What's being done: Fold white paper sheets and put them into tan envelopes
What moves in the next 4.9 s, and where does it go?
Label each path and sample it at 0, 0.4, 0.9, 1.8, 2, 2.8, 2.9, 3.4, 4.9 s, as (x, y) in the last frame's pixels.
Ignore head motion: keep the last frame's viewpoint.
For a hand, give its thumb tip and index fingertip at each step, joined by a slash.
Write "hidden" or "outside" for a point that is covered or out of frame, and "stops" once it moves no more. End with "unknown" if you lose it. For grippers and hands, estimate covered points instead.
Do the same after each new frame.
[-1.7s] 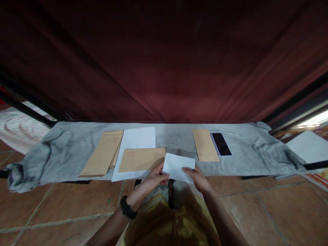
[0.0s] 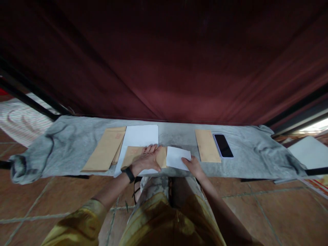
folded white paper: (178, 158) (178, 157) (176, 155) (173, 159) (171, 158) (170, 157) (171, 157) (170, 157) hidden
tan envelope: (141, 155) (141, 155) (141, 155) (144, 158) (145, 158) (145, 156) (145, 156) (147, 156) (150, 157)
right hand: (183, 159)/(181, 159) (182, 159)/(180, 159) (180, 155)/(177, 156) (182, 161)/(181, 162) (180, 161)/(179, 162) (176, 160)/(175, 164) (177, 161)/(176, 164) (172, 159)/(170, 159) (171, 160)/(168, 161)

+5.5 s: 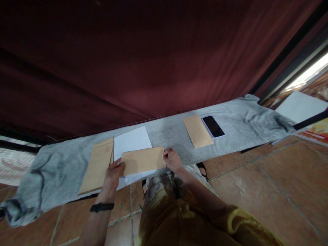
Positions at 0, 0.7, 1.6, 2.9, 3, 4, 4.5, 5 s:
tan envelope: (142, 161) (150, 154) (166, 143) stops
left hand: (125, 164)/(123, 159) (132, 151)/(132, 145) (165, 157)/(162, 152) (165, 159)/(168, 160) (165, 159)/(168, 159) (176, 171)/(177, 160) (174, 172)/(174, 159) (175, 173)/(170, 161)
right hand: (166, 157)/(163, 156) (168, 155)/(168, 155) (181, 156)/(183, 150) (180, 155)/(179, 155) (180, 155)/(179, 155) (178, 159)/(174, 155) (176, 167)/(172, 158) (183, 163)/(179, 154)

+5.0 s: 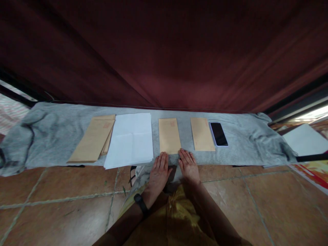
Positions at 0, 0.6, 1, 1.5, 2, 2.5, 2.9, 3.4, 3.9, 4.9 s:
tan envelope: (170, 135) (169, 135) (169, 135) (169, 135) (173, 132) (179, 129) (175, 135) (172, 137) stops
left hand: (170, 168)/(168, 156) (165, 167)/(169, 155) (168, 167)/(165, 156) (164, 151)/(159, 143) unknown
right hand: (180, 161)/(179, 152) (171, 164)/(170, 154) (178, 162)/(176, 152) (178, 161)/(176, 151) (176, 156)/(175, 151) (181, 148)/(179, 154) (175, 153)/(171, 157) (175, 165)/(173, 154) (177, 167)/(174, 155) (185, 165)/(182, 155)

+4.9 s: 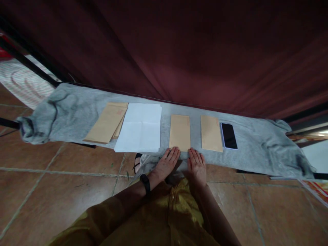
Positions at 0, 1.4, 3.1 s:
left hand: (173, 161)/(180, 153) (167, 161)/(175, 150) (179, 151)/(176, 149)
right hand: (190, 160)/(189, 150) (190, 156)/(190, 148) (190, 151)/(190, 151)

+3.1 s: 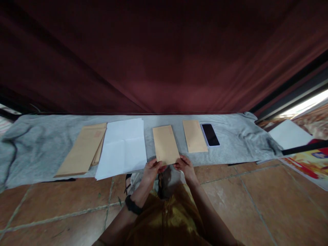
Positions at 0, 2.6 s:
tan envelope: (166, 144) (194, 132)
right hand: (177, 159)/(178, 158) (197, 146)/(198, 152)

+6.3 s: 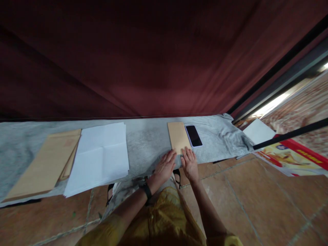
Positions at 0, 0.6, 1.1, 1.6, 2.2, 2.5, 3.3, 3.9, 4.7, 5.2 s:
creased white paper sheet: (100, 155) (100, 155) (100, 155) (100, 155) (100, 155) (100, 155) (99, 156) (114, 147) (147, 146) (149, 145)
left hand: (174, 164)/(178, 155) (176, 165)/(178, 155) (177, 165)/(178, 155) (176, 165)/(178, 156) (144, 179)/(144, 166) (121, 179)/(114, 167) (117, 178)/(111, 168) (117, 180)/(105, 168) (138, 177)/(135, 164) (153, 160)/(153, 151)
right hand: (182, 159)/(181, 150) (182, 159)/(181, 150) (183, 159)/(182, 150) (183, 159)/(182, 150) (177, 164)/(179, 154) (152, 169)/(149, 162) (125, 167)/(123, 164) (138, 163)/(136, 163) (167, 163)/(167, 162) (170, 162)/(169, 160)

